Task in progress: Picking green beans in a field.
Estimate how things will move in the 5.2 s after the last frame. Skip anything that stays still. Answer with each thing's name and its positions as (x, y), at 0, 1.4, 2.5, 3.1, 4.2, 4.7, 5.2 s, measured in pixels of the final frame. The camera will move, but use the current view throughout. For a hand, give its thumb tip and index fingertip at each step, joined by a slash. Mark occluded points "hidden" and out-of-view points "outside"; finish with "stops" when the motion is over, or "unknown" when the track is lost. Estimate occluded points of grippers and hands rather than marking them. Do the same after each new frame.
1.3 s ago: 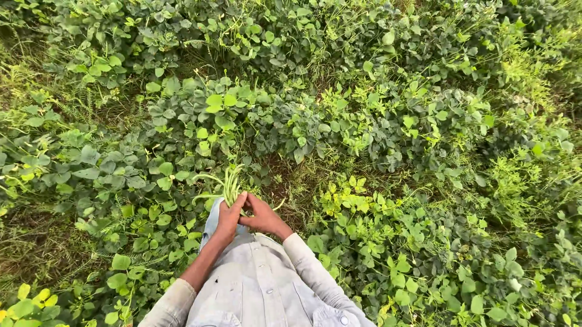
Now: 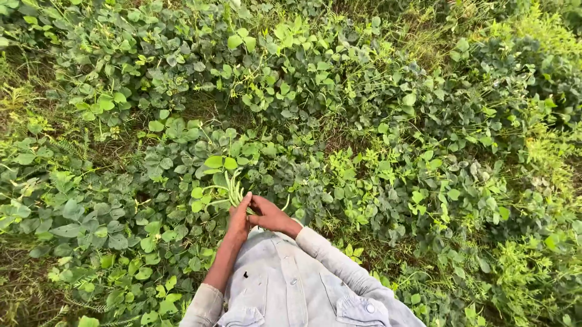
bunch of green beans: (236, 196) (231, 72) outside outside outside outside outside
left hand: (248, 195)/(251, 199) (241, 70)/(248, 78) outside outside outside outside outside
right hand: (248, 218)/(245, 199) (246, 87)/(242, 76) outside outside outside outside outside

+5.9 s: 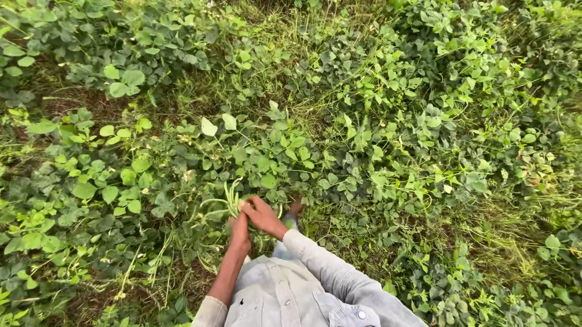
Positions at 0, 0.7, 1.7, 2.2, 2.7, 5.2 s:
bunch of green beans: (234, 205) (320, 152) (309, 107) (285, 70) (294, 63) outside
left hand: (242, 208)/(249, 212) (325, 159)/(326, 162) (317, 108)/(321, 111) (292, 73)/(298, 79) (301, 66)/(302, 73) outside
right hand: (242, 206)/(245, 201) (331, 150)/(323, 155) (327, 98)/(322, 103) (307, 62)/(302, 66) (306, 56)/(301, 60) outside

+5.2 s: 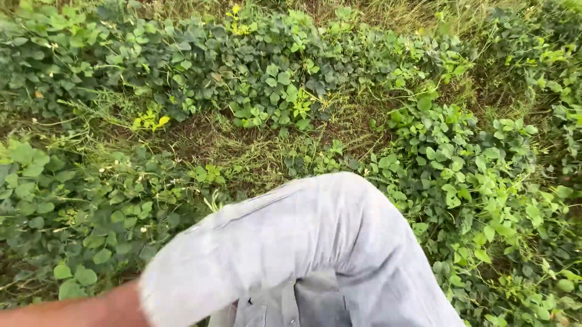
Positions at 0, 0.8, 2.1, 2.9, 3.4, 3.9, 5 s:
bunch of green beans: (216, 204) (214, 204) (207, 119) (209, 81) (178, 47) (145, 47) outside
left hand: (224, 208)/(226, 214) (227, 201)/(224, 212) (218, 121)/(222, 131) (216, 74)/(221, 83) (189, 45)/(195, 51) (154, 40)/(162, 48) outside
right hand: outside (233, 217)/(239, 215) (218, 128)/(219, 103) (223, 96)/(226, 96) (198, 49)/(204, 52) (187, 53)/(192, 61) outside

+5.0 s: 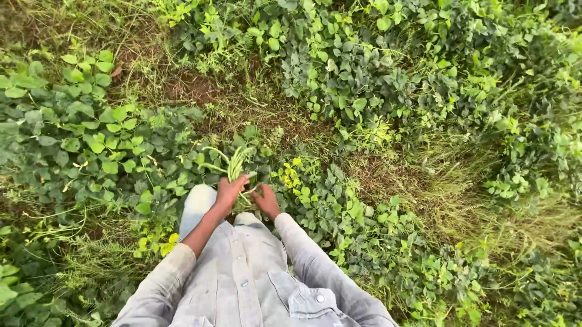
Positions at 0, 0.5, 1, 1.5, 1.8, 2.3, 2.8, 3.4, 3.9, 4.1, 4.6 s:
bunch of green beans: (235, 172) (224, 144) (194, 69) (165, 24) (163, 23) (138, 10) outside outside outside outside outside
left hand: (246, 178)/(246, 184) (236, 148)/(240, 152) (204, 68)/(211, 71) (179, 16)/(174, 25) (179, 19)/(184, 24) (149, 4)/(154, 9) outside outside outside outside outside
right hand: (251, 193)/(257, 186) (240, 164)/(242, 159) (221, 85)/(227, 81) (192, 33)/(198, 26) (191, 34)/(196, 29) (180, 24)/(183, 25) outside outside outside outside outside

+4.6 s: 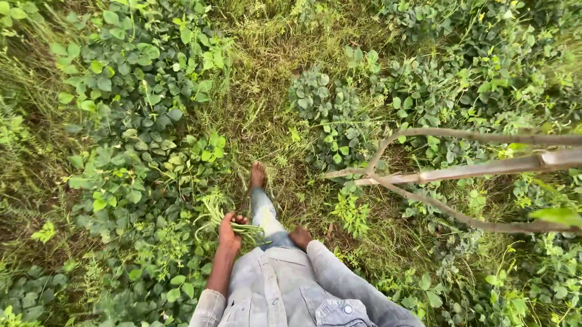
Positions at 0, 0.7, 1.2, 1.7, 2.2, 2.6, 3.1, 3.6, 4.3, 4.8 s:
bunch of green beans: (225, 223) (268, 94) (275, 67) outside outside outside outside outside outside outside
left hand: (233, 211)/(233, 219) (280, 91)/(284, 97) (285, 68)/(283, 70) outside outside outside outside outside outside outside
right hand: (291, 232)/(295, 232) (299, 112)/(310, 105) (296, 119)/(301, 126) (309, 33)/(316, 39) (325, 49)/(330, 61) outside/(353, 4) outside/(358, 8) outside outside outside

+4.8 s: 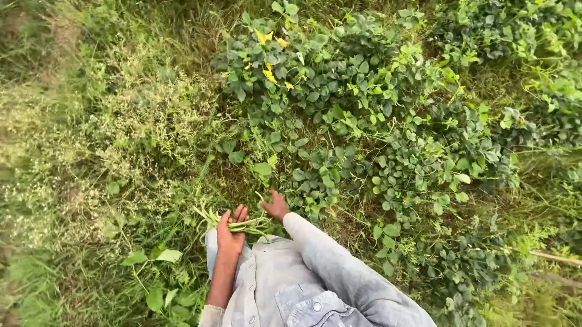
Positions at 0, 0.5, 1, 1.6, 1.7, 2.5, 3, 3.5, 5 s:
bunch of green beans: (231, 225) (200, 166) (179, 133) (175, 69) (175, 51) outside outside outside outside
left hand: (228, 212)/(229, 219) (205, 153)/(209, 157) (181, 119)/(192, 120) (183, 62)/(190, 68) (184, 39)/(191, 46) outside outside outside outside
right hand: (261, 203)/(270, 189) (240, 172)/(257, 158) (199, 115)/(217, 97) (208, 63)/(224, 53) (211, 48)/(228, 40) outside outside outside outside

